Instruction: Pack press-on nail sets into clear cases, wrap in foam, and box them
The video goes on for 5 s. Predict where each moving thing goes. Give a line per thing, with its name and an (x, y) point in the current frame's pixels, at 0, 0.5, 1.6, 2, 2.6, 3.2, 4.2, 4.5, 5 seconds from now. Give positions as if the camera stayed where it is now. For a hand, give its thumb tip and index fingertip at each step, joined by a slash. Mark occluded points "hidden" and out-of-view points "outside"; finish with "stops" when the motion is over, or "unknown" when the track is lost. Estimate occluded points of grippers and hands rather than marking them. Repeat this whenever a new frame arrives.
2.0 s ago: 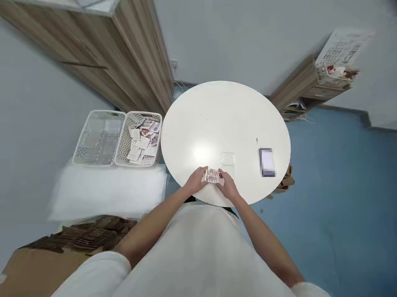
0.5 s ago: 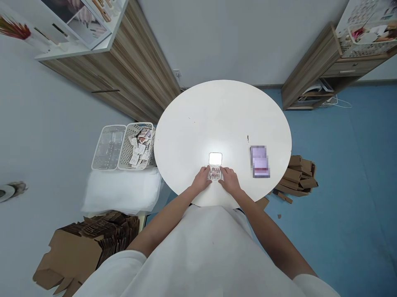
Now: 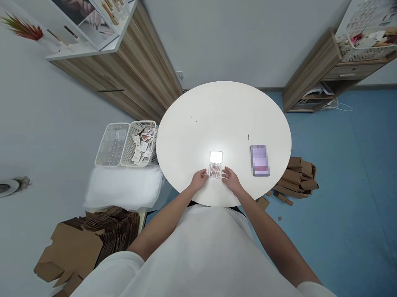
press-on nail set card: (215, 171) (212, 180) (197, 194) (198, 190) (201, 195) (201, 196) (209, 193) (206, 186) (175, 168)
clear hinged plastic case: (216, 165) (213, 174) (201, 186) (200, 189) (202, 194) (202, 195) (210, 193) (206, 186) (175, 168)
left hand: (208, 176)/(207, 170) (207, 181)/(209, 178) (187, 194)/(194, 189) (188, 192)/(195, 187) (192, 202)/(198, 202) (193, 205)/(199, 198) (204, 206)/(204, 183) (203, 196)/(199, 177) (172, 178)/(170, 165)
right hand: (222, 179)/(225, 167) (219, 186)/(221, 174) (207, 188)/(209, 179) (209, 193)/(212, 181) (204, 205)/(214, 189) (206, 207)/(215, 192) (217, 201)/(218, 188) (214, 197)/(213, 182) (179, 174)/(178, 164)

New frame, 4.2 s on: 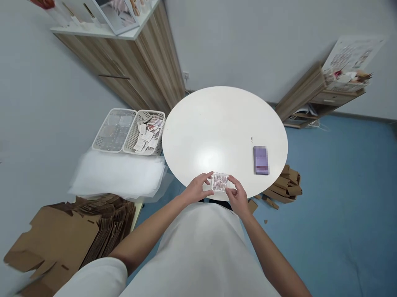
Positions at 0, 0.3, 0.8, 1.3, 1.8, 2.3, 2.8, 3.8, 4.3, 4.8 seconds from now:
press-on nail set card: (220, 182) (216, 176) (184, 159) (173, 148) (171, 144) stops
clear hinged plastic case: (220, 182) (216, 176) (184, 159) (173, 148) (171, 144) stops
left hand: (214, 194)/(215, 173) (212, 186)/(209, 168) (179, 168)/(178, 156) (170, 156)/(167, 147) (169, 154)/(166, 144) (168, 154)/(165, 144) (170, 155)/(164, 144) (168, 199)/(166, 189) (130, 227)/(130, 213) (117, 217)/(116, 205)
right hand: (227, 190)/(228, 178) (225, 186)/(223, 173) (188, 164)/(187, 155) (176, 153)/(176, 146) (176, 150)/(175, 145) (176, 150)/(174, 144) (174, 152)/(175, 143) (191, 187)/(188, 183) (165, 199)/(163, 192) (146, 204)/(145, 196)

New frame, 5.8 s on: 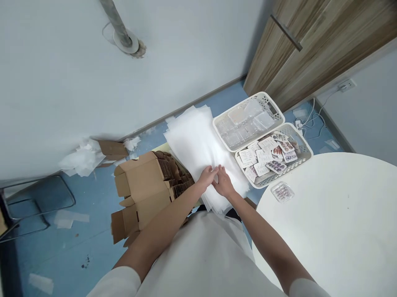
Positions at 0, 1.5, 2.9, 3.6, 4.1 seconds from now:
white foam sheet: (202, 153) (205, 163) (293, 266) (306, 247) (308, 251)
left hand: (218, 169)/(215, 169) (213, 179)/(207, 171) (293, 256)/(297, 254) (287, 251)/(295, 239) (283, 265)/(294, 254)
right hand: (211, 180)/(215, 168) (225, 181)/(218, 171) outside (295, 288)/(313, 281) (300, 289)/(308, 279)

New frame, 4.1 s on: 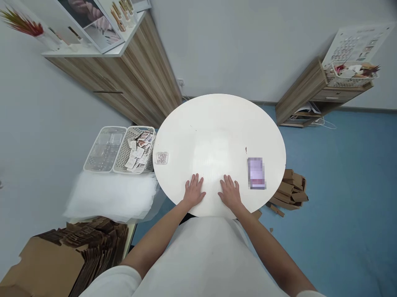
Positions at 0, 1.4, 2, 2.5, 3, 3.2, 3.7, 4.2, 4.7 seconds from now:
press-on nail set card: (162, 158) (162, 158) (162, 158) (161, 159) (174, 168) (187, 174) (209, 182) stops
clear hinged plastic case: (162, 158) (162, 158) (162, 158) (161, 159) (174, 168) (187, 174) (209, 182) stops
left hand: (203, 192)/(202, 179) (199, 194)/(197, 182) (161, 173)/(156, 164) (159, 170)/(156, 159) (168, 174)/(169, 169) (180, 178)/(181, 173) (202, 188)/(202, 181) (201, 192)/(201, 184) (200, 204)/(201, 198)
right hand: (220, 192)/(219, 182) (214, 194)/(214, 188) (191, 188)/(193, 180) (164, 172)/(167, 161) (176, 179)/(179, 173) (190, 183)/(192, 178) (216, 191)/(214, 187) (215, 197)/(213, 191) (215, 198)/(214, 200)

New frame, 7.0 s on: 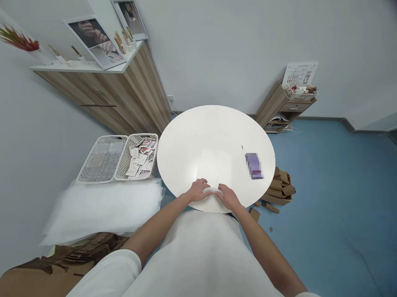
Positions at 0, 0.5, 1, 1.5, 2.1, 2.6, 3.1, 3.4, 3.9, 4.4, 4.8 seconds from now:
left hand: (211, 193)/(211, 189) (204, 182)/(204, 185) (199, 182)/(197, 185) (209, 191)/(211, 181) (209, 192)/(210, 188) (200, 178)/(198, 182) (197, 179)/(194, 182) (204, 180)/(202, 173) (212, 196)/(214, 184) (213, 203)/(217, 188) (215, 200)/(218, 185)
right hand: (218, 192)/(218, 192) (221, 183)/(219, 180) (225, 181)/(222, 177) (218, 192)/(217, 183) (218, 193)/(216, 189) (220, 177)/(220, 175) (227, 177)/(225, 174) (228, 179)/(233, 173) (221, 182)/(224, 178) (226, 185)/(226, 184) (221, 187)/(218, 184)

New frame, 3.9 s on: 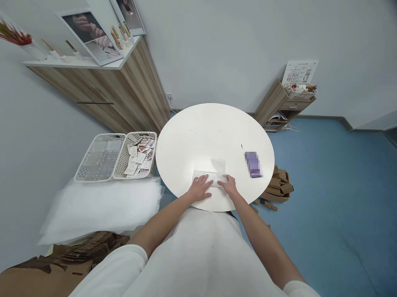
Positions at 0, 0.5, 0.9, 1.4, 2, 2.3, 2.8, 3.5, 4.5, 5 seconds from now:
white foam sheet: (210, 176) (212, 180) (211, 178) (205, 180) (207, 178) (209, 176) (209, 176) (208, 188) (209, 183) (209, 182)
left hand: (211, 195)/(213, 182) (212, 202)/(216, 186) (214, 199)/(217, 184) (199, 192)/(191, 182) (200, 185)/(197, 187) (209, 188)/(209, 189) (209, 192)/(211, 183) (209, 204)/(211, 190) (203, 189)/(200, 181) (202, 191)/(197, 184)
right hand: (220, 181)/(223, 177) (226, 183)/(225, 182) (221, 186)/(217, 183) (213, 190)/(214, 180) (209, 190)/(211, 181) (211, 188)/(210, 181) (212, 185)/(211, 181) (211, 199)/(208, 191) (218, 193)/(220, 183) (219, 197)/(218, 191)

